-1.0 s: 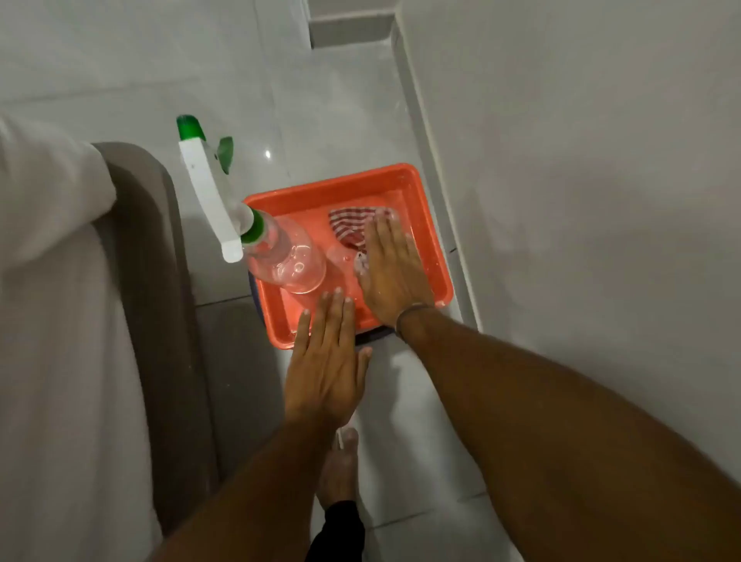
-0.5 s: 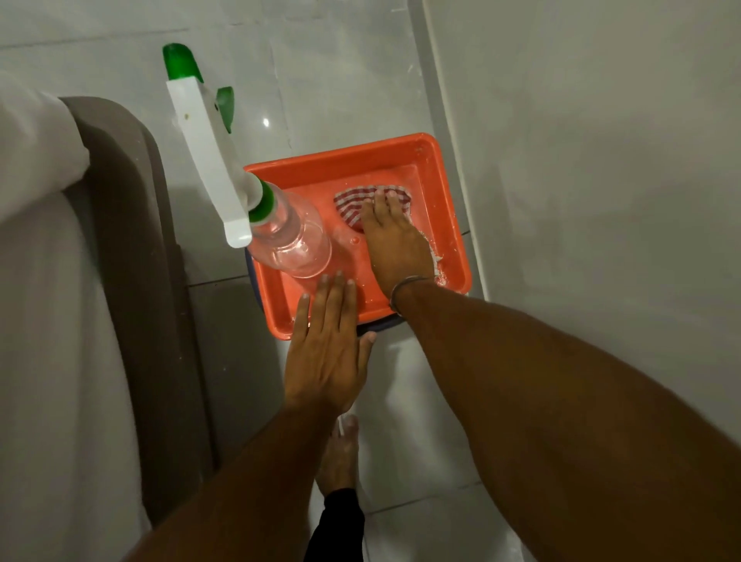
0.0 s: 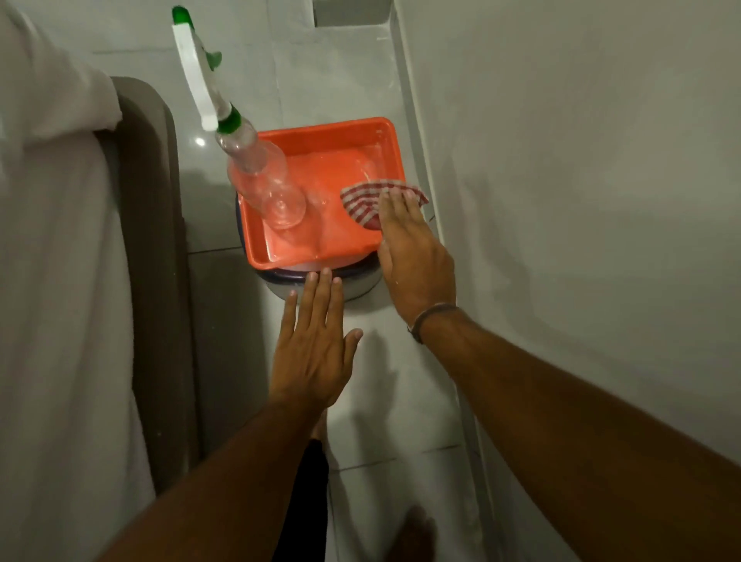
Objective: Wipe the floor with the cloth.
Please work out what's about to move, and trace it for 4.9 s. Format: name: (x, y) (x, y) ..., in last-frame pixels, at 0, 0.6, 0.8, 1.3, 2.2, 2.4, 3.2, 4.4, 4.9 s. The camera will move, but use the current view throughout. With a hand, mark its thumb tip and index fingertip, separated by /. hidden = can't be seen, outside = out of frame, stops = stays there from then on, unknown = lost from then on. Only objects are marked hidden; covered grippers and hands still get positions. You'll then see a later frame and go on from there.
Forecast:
red and white checked cloth: (375, 203) (407, 365) (408, 349) (407, 344) (426, 352) (432, 379) (438, 403) (439, 401) (424, 331)
left hand: (356, 324)/(330, 280) (380, 412)/(359, 377) (380, 388)/(361, 357) (377, 377)/(367, 349) stops
right hand: (382, 242)/(392, 199) (409, 390)/(413, 361) (410, 368)/(415, 346) (405, 359)/(412, 336) (427, 368)/(435, 347) (432, 396)/(441, 375) (433, 419)/(444, 398) (432, 415)/(444, 395) (423, 355)/(434, 334)

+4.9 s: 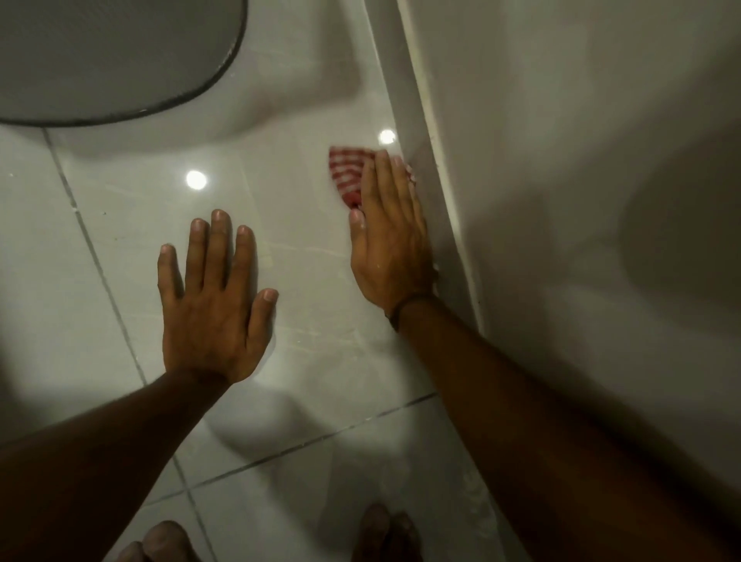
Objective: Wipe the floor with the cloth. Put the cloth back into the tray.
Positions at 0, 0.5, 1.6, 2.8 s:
red and white checked cloth: (358, 173) (403, 342) (433, 425) hidden
left hand: (266, 287)/(231, 225) (266, 288)/(231, 225) (251, 351)/(219, 288) unknown
right hand: (363, 226)/(382, 180) (400, 366)/(412, 326) (449, 447)/(443, 411) unknown

